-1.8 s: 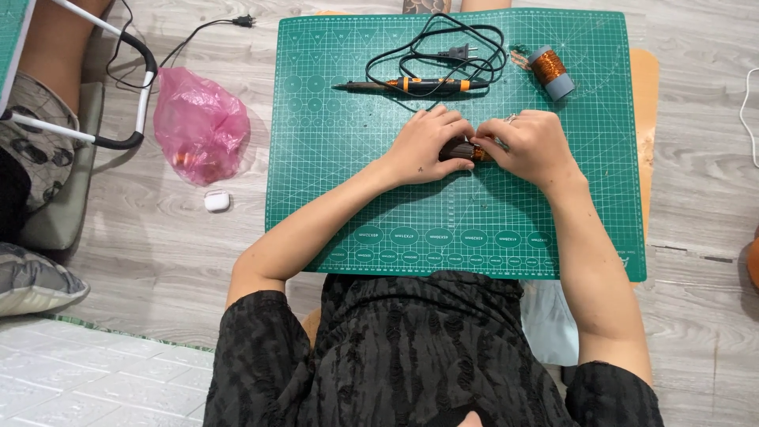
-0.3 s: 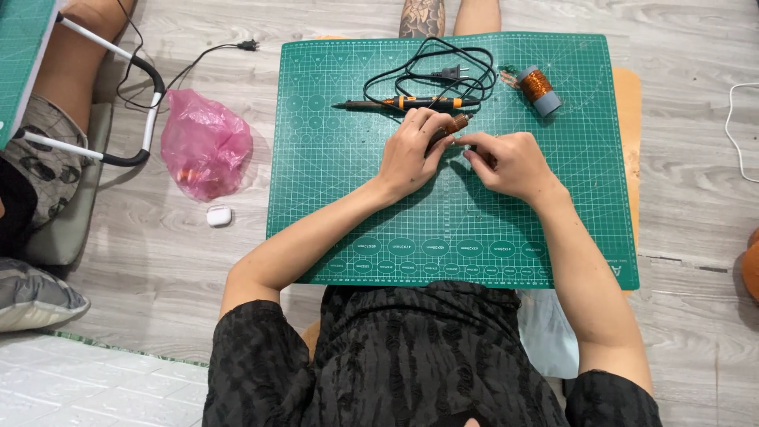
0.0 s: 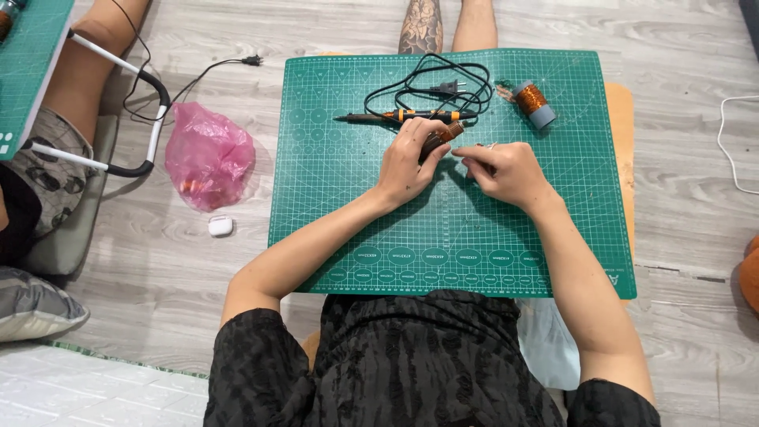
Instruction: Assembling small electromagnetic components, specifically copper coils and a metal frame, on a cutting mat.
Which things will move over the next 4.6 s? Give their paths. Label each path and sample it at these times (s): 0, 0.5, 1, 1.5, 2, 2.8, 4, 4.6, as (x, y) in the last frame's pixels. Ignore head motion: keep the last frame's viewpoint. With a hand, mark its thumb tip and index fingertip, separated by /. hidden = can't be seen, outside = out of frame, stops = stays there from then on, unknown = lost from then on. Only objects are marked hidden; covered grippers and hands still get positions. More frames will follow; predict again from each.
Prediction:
dark cylindrical core with copper coil: (442, 136) (465, 156) (469, 169) (464, 167) (462, 168) (457, 163) (456, 143) (458, 144)
small dark tool with orange end: (484, 165) (487, 149) (490, 134) hidden hidden hidden hidden hidden
left hand: (449, 143)/(449, 130) (463, 167)/(466, 151) (467, 180)/(477, 154) (464, 176)/(476, 147) (465, 177)/(467, 147) (462, 171)/(464, 155) (453, 149)/(458, 149) (456, 151)/(464, 150)
right hand: (470, 157)/(458, 155) (480, 151)/(473, 146) (477, 142)/(487, 145) (475, 143)/(488, 145) (473, 146)/(484, 148) (466, 152)/(478, 156) (473, 158)/(466, 157) (482, 151)/(477, 163)

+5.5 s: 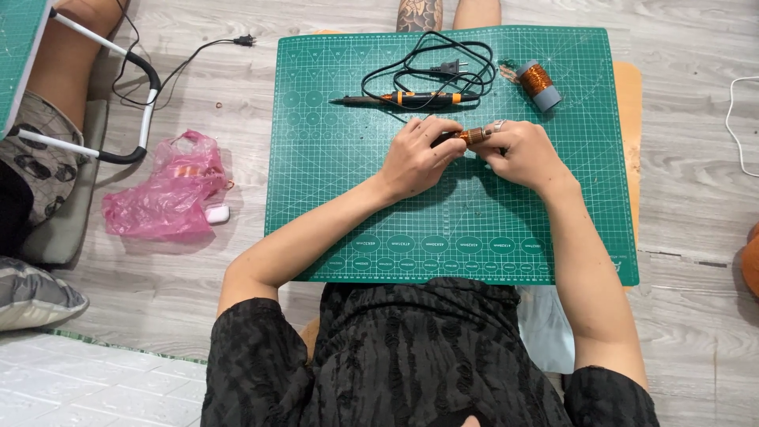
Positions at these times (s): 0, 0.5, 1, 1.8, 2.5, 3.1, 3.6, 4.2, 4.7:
dark cylindrical core with copper coil: (465, 138) (471, 148) (471, 159) (463, 153) (463, 152) (461, 144) (457, 128) (450, 123) (446, 119)
left hand: (462, 146)/(469, 142) (467, 157)/(472, 154) (470, 169)/(473, 150) (466, 163)/(469, 112) (466, 161)/(470, 137) (462, 148)/(466, 141) (453, 134)/(459, 132) (447, 129)/(455, 128) (443, 124)/(451, 124)
right hand: (479, 144)/(477, 153) (484, 140)/(476, 140) (482, 133)/(486, 133) (471, 131)/(480, 135) (470, 131)/(479, 135) (474, 132)/(480, 136) (473, 128)/(477, 133) (475, 130)/(477, 132) (476, 132)/(466, 138)

